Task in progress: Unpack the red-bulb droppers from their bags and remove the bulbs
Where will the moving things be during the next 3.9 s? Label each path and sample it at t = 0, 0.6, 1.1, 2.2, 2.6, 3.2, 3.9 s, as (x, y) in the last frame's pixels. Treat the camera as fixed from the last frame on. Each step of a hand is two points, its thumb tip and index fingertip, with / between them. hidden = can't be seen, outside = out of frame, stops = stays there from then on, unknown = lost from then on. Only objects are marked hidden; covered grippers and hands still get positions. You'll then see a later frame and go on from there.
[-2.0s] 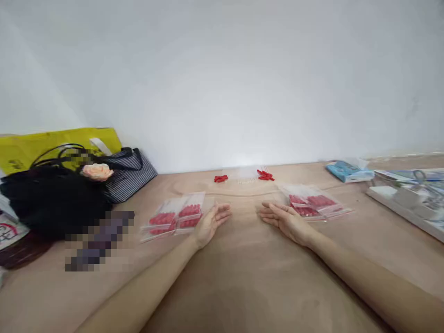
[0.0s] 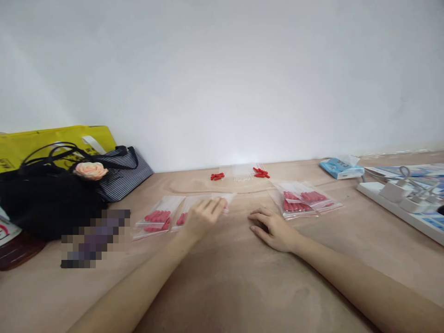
clear zip bag: (221, 202) (244, 208) (243, 203) (243, 204) (243, 202) (244, 203) (240, 214)
left hand: (217, 209)/(225, 203) (235, 222)/(239, 225) (236, 212)/(229, 214) (244, 214)/(232, 202) (245, 217)/(235, 201) (244, 218)/(234, 200) (227, 217)/(235, 203)
right hand: (254, 228)/(247, 221) (255, 223)/(251, 225) (246, 213)/(246, 218) (247, 214)/(247, 221) (245, 217)/(244, 219) (245, 215)/(247, 218) (261, 216)/(253, 221)

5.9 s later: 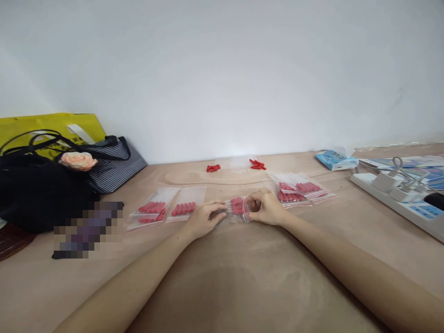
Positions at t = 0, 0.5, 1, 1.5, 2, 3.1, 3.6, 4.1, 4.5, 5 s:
bunch of three red-bulb droppers: (232, 210) (232, 211) (236, 211) (246, 210) (274, 191) (259, 198) (254, 200) stops
right hand: (245, 216)/(247, 210) (244, 218)/(246, 212) (245, 218)/(249, 214) (257, 216)/(252, 207) (283, 195)/(281, 192) (259, 203)/(257, 203) (256, 209)/(254, 207) (252, 210)/(252, 209) (251, 218)/(247, 213) (244, 208)/(245, 210)

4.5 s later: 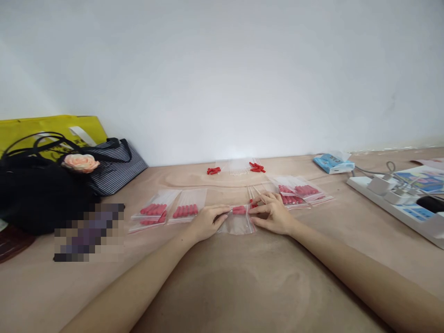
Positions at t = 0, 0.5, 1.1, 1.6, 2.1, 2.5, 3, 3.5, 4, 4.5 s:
clear zip bag: (235, 219) (235, 217) (235, 218) (236, 223) (237, 223) (233, 219) (229, 212) (234, 214) (229, 217) (183, 193)
pair of red-bulb droppers: (233, 210) (233, 210) (234, 214) (239, 218) (242, 218) (249, 217) (272, 184) (264, 198) stops
left hand: (227, 215)/(234, 210) (226, 215)/(235, 210) (226, 214)/(234, 210) (233, 228)/(236, 208) (231, 225)/(239, 212) (225, 223)/(231, 209) (219, 215)/(223, 206) (233, 225)/(237, 212) (223, 214)/(220, 201) (181, 194)/(173, 180)
right hand: (252, 220)/(247, 215) (245, 211)/(245, 212) (243, 221)/(246, 210) (246, 225)/(252, 218) (249, 225)/(253, 216) (256, 222)/(258, 218) (275, 186)/(273, 185) (269, 198)/(263, 196) (267, 198)/(266, 201) (268, 197)/(267, 199)

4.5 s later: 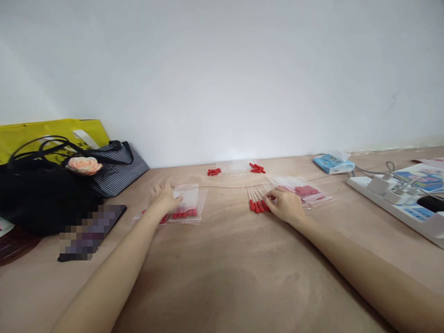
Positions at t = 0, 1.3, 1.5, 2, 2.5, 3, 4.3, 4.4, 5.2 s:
clear zip bag: (187, 213) (231, 204) (230, 204) (231, 204) (230, 205) (229, 203) (229, 202) (229, 202) (238, 221)
left hand: (182, 195)/(174, 182) (231, 216)/(234, 220) (230, 217)/(232, 220) (232, 219)/(231, 221) (231, 215)/(232, 220) (232, 216)/(231, 219) (232, 214)/(233, 217) (230, 211)/(231, 214) (226, 219)/(235, 209)
right hand: (268, 197)/(267, 200) (253, 216)/(251, 214) (252, 217)/(249, 213) (244, 218)/(242, 219) (246, 218)/(242, 220) (241, 222)/(240, 219) (236, 216)/(235, 219) (236, 217)/(236, 221) (255, 224)/(254, 226)

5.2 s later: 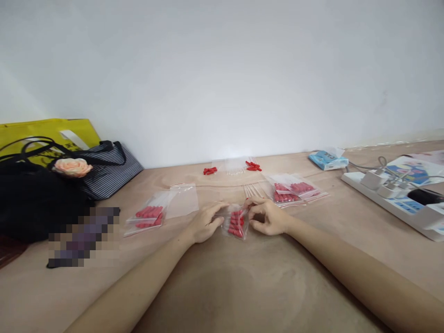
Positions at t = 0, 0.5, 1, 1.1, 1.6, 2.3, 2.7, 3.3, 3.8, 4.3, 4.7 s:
clear zip bag: (232, 221) (229, 221) (224, 223) (223, 223) (223, 222) (225, 221) (223, 220) (215, 218) stops
bunch of three red-bulb droppers: hidden hidden (224, 219) (223, 219) (226, 220) (231, 217) (235, 215) (250, 191) (263, 186) (263, 193) (264, 195)
pair of red-bulb droppers: hidden hidden (226, 229) (226, 229) (223, 227) (223, 223) (222, 220) (213, 218) stops
left hand: (221, 219)/(231, 208) (225, 230)/(226, 219) (220, 231)/(222, 221) (220, 231)/(222, 221) (220, 230)/(222, 220) (218, 228)/(221, 220) (218, 227)/(219, 220) (209, 224)/(210, 217) stops
right hand: (251, 222)/(250, 224) (245, 216)/(237, 214) (242, 232)/(231, 222) (241, 234)/(234, 222) (239, 229)/(235, 220) (242, 225)/(240, 218) (245, 223)/(238, 216) (259, 194)/(258, 190) (269, 189)/(262, 188) (269, 200)/(261, 196) (265, 198)/(262, 199)

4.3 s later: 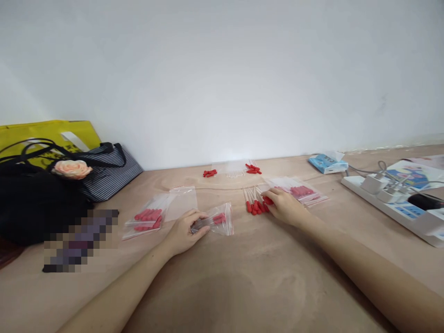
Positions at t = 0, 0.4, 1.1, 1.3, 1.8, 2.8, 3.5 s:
clear zip bag: (215, 220) (214, 220) (217, 226) (217, 227) (218, 226) (211, 220) (213, 231)
pair of red-bulb droppers: (213, 220) (213, 220) (215, 227) (217, 228) (230, 217) (245, 201) (243, 209)
left hand: (208, 226)/(210, 220) (209, 226)/(210, 220) (213, 230)/(220, 220) (214, 233)/(221, 217) (215, 233)/(220, 212) (227, 233)/(233, 218) (210, 224)/(203, 210)
right hand: (269, 203)/(261, 199) (265, 202)/(262, 202) (224, 231)/(228, 224) (228, 232)/(228, 226) (240, 219)/(236, 213) (247, 207)/(243, 206) (247, 218)/(242, 216)

